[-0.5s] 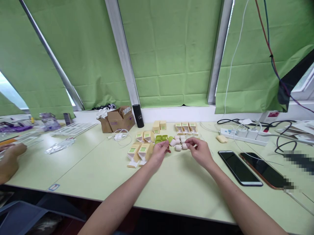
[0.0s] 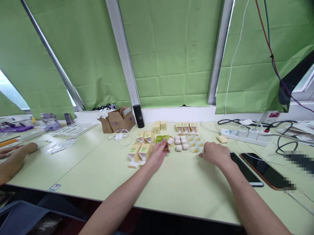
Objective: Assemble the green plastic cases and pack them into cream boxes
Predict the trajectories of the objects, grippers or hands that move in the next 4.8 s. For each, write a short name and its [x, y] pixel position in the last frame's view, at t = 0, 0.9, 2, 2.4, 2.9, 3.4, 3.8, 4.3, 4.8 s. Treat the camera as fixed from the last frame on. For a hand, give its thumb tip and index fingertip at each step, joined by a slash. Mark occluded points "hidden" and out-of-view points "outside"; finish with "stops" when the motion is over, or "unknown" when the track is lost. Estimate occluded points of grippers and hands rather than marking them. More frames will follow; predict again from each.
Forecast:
green plastic case lid: [167, 138] [166, 138] [167, 138] [167, 138] [167, 138] [171, 140] [173, 141] [175, 143] [175, 146]
clear plastic case base: hidden [185, 159] [186, 145] [182, 147] [176, 150] [179, 149] [179, 149] stops
left hand: [166, 139]/[168, 144] [165, 139]/[168, 142] [166, 139]/[169, 143] [166, 139]/[169, 143] [166, 139]/[170, 144] [170, 140]/[171, 145] [174, 143]/[173, 145] [176, 145]/[174, 146] [176, 146]/[175, 147]
right hand: [202, 154]/[206, 152] [186, 166]/[183, 152] [190, 140]/[184, 139] [181, 149]/[182, 141] [175, 154]/[179, 146] [182, 146]/[183, 144] [182, 147]/[182, 145] [181, 148]/[180, 144] [178, 152]/[179, 144]

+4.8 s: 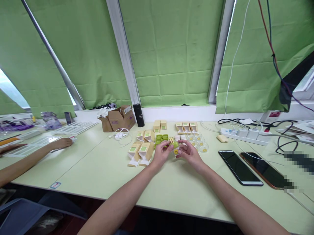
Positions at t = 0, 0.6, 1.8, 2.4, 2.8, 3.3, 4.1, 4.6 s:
green plastic case lid: [175, 145] [175, 146] [177, 145] [180, 142] [183, 141] [180, 143] [177, 146] [177, 154]
clear plastic case base: [177, 150] [176, 151] [177, 148] [180, 145] [184, 145] [181, 145] [179, 148] [178, 160]
left hand: [176, 145]/[175, 146] [175, 146]/[175, 142] [178, 149]/[175, 141] [177, 149]/[174, 140] [176, 149]/[176, 143] [177, 148]/[174, 140] [180, 152]/[176, 142] [179, 162]/[179, 152]
right hand: [177, 151]/[178, 143] [176, 152]/[176, 143] [179, 148]/[179, 142] [184, 144]/[182, 139] [187, 142]/[185, 139] [185, 144]/[185, 137] [181, 147]/[184, 137] [191, 140]/[192, 136]

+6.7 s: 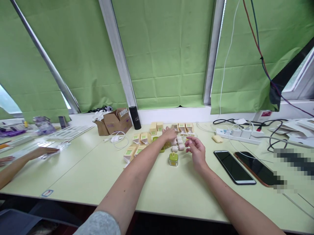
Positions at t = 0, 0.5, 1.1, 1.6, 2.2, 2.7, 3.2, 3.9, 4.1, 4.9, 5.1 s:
cream cardboard box: [174, 128] [168, 126] [182, 133] [182, 134] [171, 146] [172, 149] [163, 136] [170, 140] stops
left hand: [175, 136]/[176, 135] [168, 132]/[172, 127] [166, 161]/[176, 157] [174, 146]/[170, 132] [170, 147]/[167, 140] [164, 150]/[170, 150] [166, 146]/[161, 136] [167, 144]/[163, 138] [167, 145]/[164, 138] [171, 147]/[169, 140] [171, 147]/[169, 141]
right hand: [188, 140]/[188, 139] [187, 140]/[187, 138] [184, 139]/[183, 135] [180, 144]/[180, 136] [180, 150]/[180, 136] [182, 147]/[180, 138] [182, 147]/[180, 139] [178, 150]/[174, 142] [179, 149]/[175, 140] [177, 150]/[175, 141] [177, 150]/[175, 142]

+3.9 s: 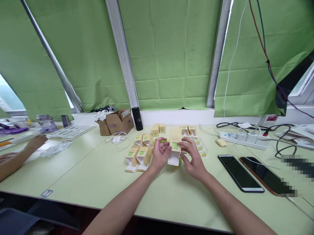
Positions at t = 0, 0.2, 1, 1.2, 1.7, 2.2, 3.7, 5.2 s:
left hand: [170, 146]/[165, 140] [170, 147]/[167, 140] [174, 149]/[172, 142] [174, 150]/[172, 143] [175, 150]/[173, 143] [178, 160]/[177, 140] [173, 150]/[170, 142] [174, 149]/[171, 144]
right hand: [181, 153]/[177, 144] [182, 152]/[178, 143] [180, 153]/[179, 144] [180, 153]/[179, 144] [181, 152]/[180, 143] [184, 147]/[183, 141] [179, 154]/[178, 145] [179, 152]/[178, 145]

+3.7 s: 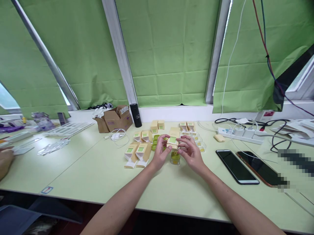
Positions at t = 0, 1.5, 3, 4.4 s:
green plastic case lid: [176, 157] [176, 157] [176, 157] [182, 152]
clear plastic case base: [176, 162] [176, 162] [176, 162] [182, 158]
cream cardboard box: [173, 140] [173, 140] [171, 136] [172, 154]
left hand: [172, 146]/[169, 138] [173, 145]/[170, 139] [172, 144]/[168, 134] [167, 157]/[167, 145]
right hand: [178, 149]/[177, 141] [178, 147]/[177, 141] [177, 154]/[172, 144] [183, 157]/[182, 152]

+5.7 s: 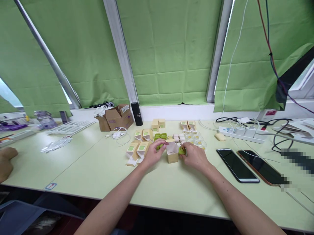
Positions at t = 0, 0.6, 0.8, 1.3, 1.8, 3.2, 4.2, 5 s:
green plastic case lid: [182, 150] [182, 150] [182, 150] [182, 139] [178, 143] [174, 151] [173, 154] [173, 155]
clear plastic case base: [182, 156] [182, 155] [182, 155] [178, 139] [174, 144] [173, 155] hidden hidden
left hand: [167, 145]/[168, 146] [166, 152]/[168, 140] stops
right hand: [183, 155]/[183, 151] [183, 155]/[183, 151] [183, 155]/[183, 151] [182, 143]/[182, 135] [178, 148]/[176, 138] [176, 155]/[174, 151] [176, 150]/[174, 152] [177, 152]/[173, 152]

